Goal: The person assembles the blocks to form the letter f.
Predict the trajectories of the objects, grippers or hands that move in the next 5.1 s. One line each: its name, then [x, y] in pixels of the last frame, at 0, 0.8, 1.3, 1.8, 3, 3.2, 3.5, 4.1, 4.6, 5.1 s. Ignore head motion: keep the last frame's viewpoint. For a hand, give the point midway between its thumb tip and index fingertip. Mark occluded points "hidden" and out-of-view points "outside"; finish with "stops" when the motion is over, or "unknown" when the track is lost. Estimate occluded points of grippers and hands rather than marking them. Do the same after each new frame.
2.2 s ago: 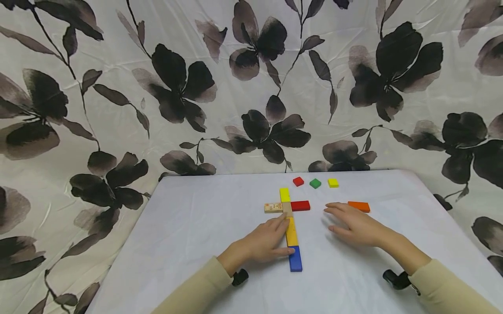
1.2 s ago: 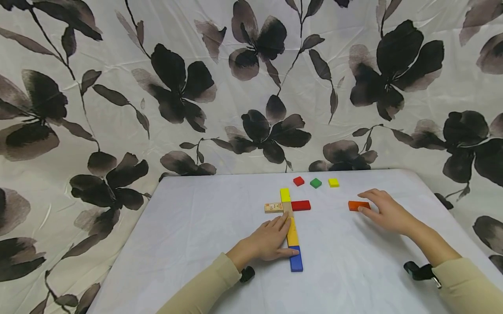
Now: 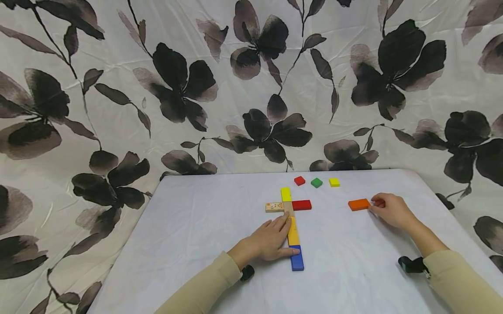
orange rectangular block: [359, 205] [358, 203] [358, 202] [358, 202] [328, 190] [322, 188] [315, 186] [305, 184] [295, 180] [292, 176]
right hand: [360, 204] [355, 204] [352, 205] [350, 206] [321, 193] [315, 191] [308, 189] [297, 186] [287, 184] [285, 180]

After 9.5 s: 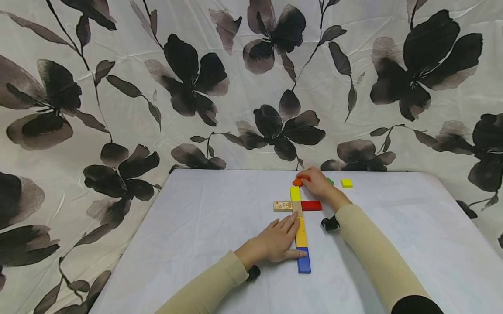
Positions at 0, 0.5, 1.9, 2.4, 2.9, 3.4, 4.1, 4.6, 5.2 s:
right hand: [291, 178] [291, 178] [308, 180] [304, 182] [307, 184] [309, 180] stops

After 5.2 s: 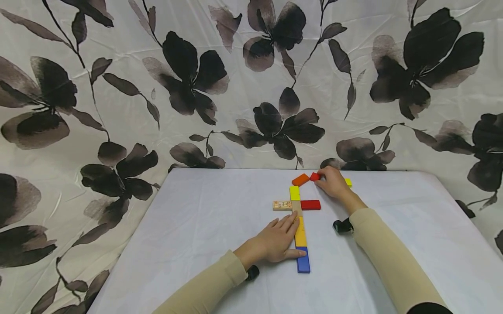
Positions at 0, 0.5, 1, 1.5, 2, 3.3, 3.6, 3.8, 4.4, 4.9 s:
right hand: [308, 178] [314, 172] [328, 174] [330, 183] [327, 183] [321, 182] [319, 183] [318, 183] [319, 184] [335, 181]

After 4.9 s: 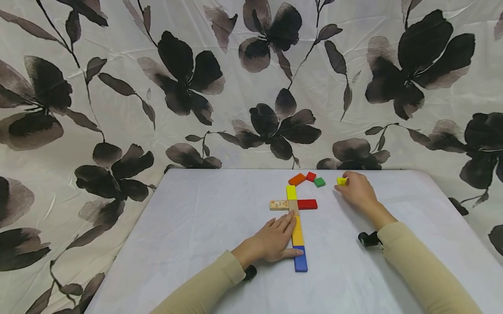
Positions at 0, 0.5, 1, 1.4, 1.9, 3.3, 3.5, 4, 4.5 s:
small yellow square block: [342, 181] [342, 182] [342, 182] [342, 181] [340, 181] [331, 189] [330, 189] [325, 188] hidden
right hand: [331, 182] [335, 183] [335, 181] [335, 181] [334, 182] [325, 193] [323, 193] [318, 192] unknown

